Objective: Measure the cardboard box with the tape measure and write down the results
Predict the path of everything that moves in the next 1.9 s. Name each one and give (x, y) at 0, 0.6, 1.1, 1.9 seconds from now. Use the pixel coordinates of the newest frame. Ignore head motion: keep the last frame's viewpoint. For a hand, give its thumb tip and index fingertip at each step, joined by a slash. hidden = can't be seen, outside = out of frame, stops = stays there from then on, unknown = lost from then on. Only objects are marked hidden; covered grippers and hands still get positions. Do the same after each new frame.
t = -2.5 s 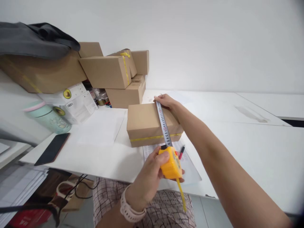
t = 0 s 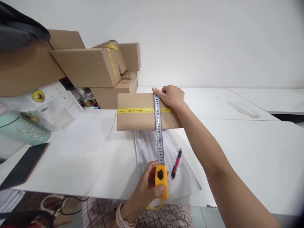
yellow tape measure: (161, 181) (154, 192) (156, 195) (157, 195)
cardboard box with yellow tape stripe: (149, 112) (146, 130) stops
left hand: (165, 187)/(161, 165) (157, 206)/(156, 175) (160, 207)/(159, 177) (163, 210)/(154, 167)
right hand: (153, 88)/(162, 98) (157, 109)/(166, 112) (174, 110)/(168, 113) (157, 155)/(156, 154)

